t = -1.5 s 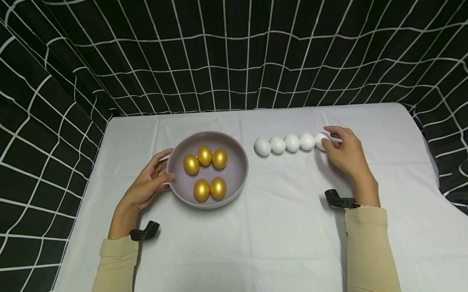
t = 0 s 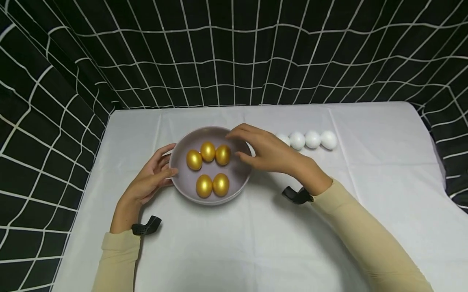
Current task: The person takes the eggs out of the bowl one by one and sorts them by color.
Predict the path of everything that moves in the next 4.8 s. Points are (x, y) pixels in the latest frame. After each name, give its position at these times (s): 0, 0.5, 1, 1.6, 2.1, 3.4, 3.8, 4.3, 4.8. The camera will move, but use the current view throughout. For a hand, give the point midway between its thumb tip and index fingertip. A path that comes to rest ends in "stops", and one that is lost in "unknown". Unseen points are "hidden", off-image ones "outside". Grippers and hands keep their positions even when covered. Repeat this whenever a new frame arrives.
golden egg: (223, 155) (222, 155) (220, 159) (221, 163) (220, 154) (267, 149) (270, 158) (271, 166) (272, 170)
right hand: (242, 147) (227, 157) (229, 162) (232, 165) (229, 154) (275, 148) (277, 156) (276, 163) (276, 165)

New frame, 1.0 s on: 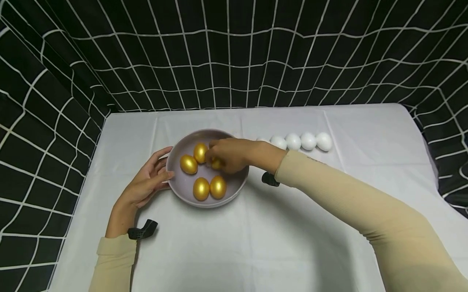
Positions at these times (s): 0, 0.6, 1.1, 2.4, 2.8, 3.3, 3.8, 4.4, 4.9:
golden egg: (216, 161) (218, 165) (217, 156) (264, 151) (266, 160) (268, 168) (269, 171) (269, 171) (264, 170)
right hand: (226, 164) (228, 167) (226, 156) (271, 150) (273, 157) (273, 164) (273, 167) (275, 159) (259, 155)

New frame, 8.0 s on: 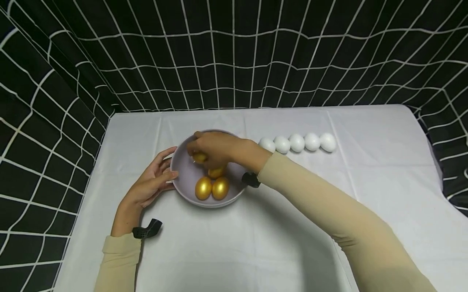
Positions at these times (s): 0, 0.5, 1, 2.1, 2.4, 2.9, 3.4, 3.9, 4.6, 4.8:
golden egg: (200, 157) (218, 147) (239, 144) (285, 153) (288, 159) (289, 166) (286, 168) (284, 166) (290, 165) (290, 165)
right hand: (211, 159) (227, 148) (248, 145) (291, 150) (293, 156) (292, 163) (289, 164) (287, 158) (245, 168) (237, 176)

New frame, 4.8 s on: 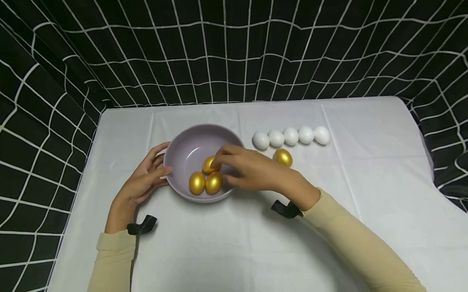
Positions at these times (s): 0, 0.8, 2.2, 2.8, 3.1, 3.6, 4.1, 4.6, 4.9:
golden egg: (214, 182) (210, 187) (227, 166) (255, 153) (272, 151) (291, 151) (298, 156) (294, 161) (293, 160)
right hand: (231, 171) (225, 185) (237, 164) (264, 153) (279, 150) (296, 148) (301, 154) (295, 158) (297, 156)

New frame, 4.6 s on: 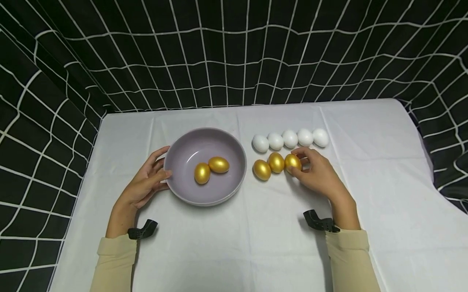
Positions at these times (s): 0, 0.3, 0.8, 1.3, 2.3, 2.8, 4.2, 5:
golden egg: (219, 165) (219, 165) (219, 165) (219, 165) (213, 166) (210, 165) (221, 155) (266, 150)
right hand: (295, 160) (297, 159) (290, 150) (262, 151) (228, 161) (221, 162) (231, 155) (274, 149)

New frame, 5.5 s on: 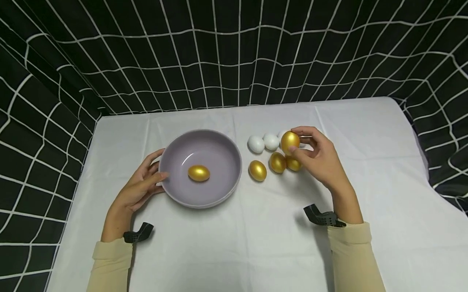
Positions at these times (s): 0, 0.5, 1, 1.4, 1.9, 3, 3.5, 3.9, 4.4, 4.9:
golden egg: (290, 142) (303, 148) (307, 155) stops
right hand: (295, 142) (304, 145) (308, 151) (305, 155) (303, 151) (227, 154) (205, 168) (205, 170) (210, 170) (209, 171)

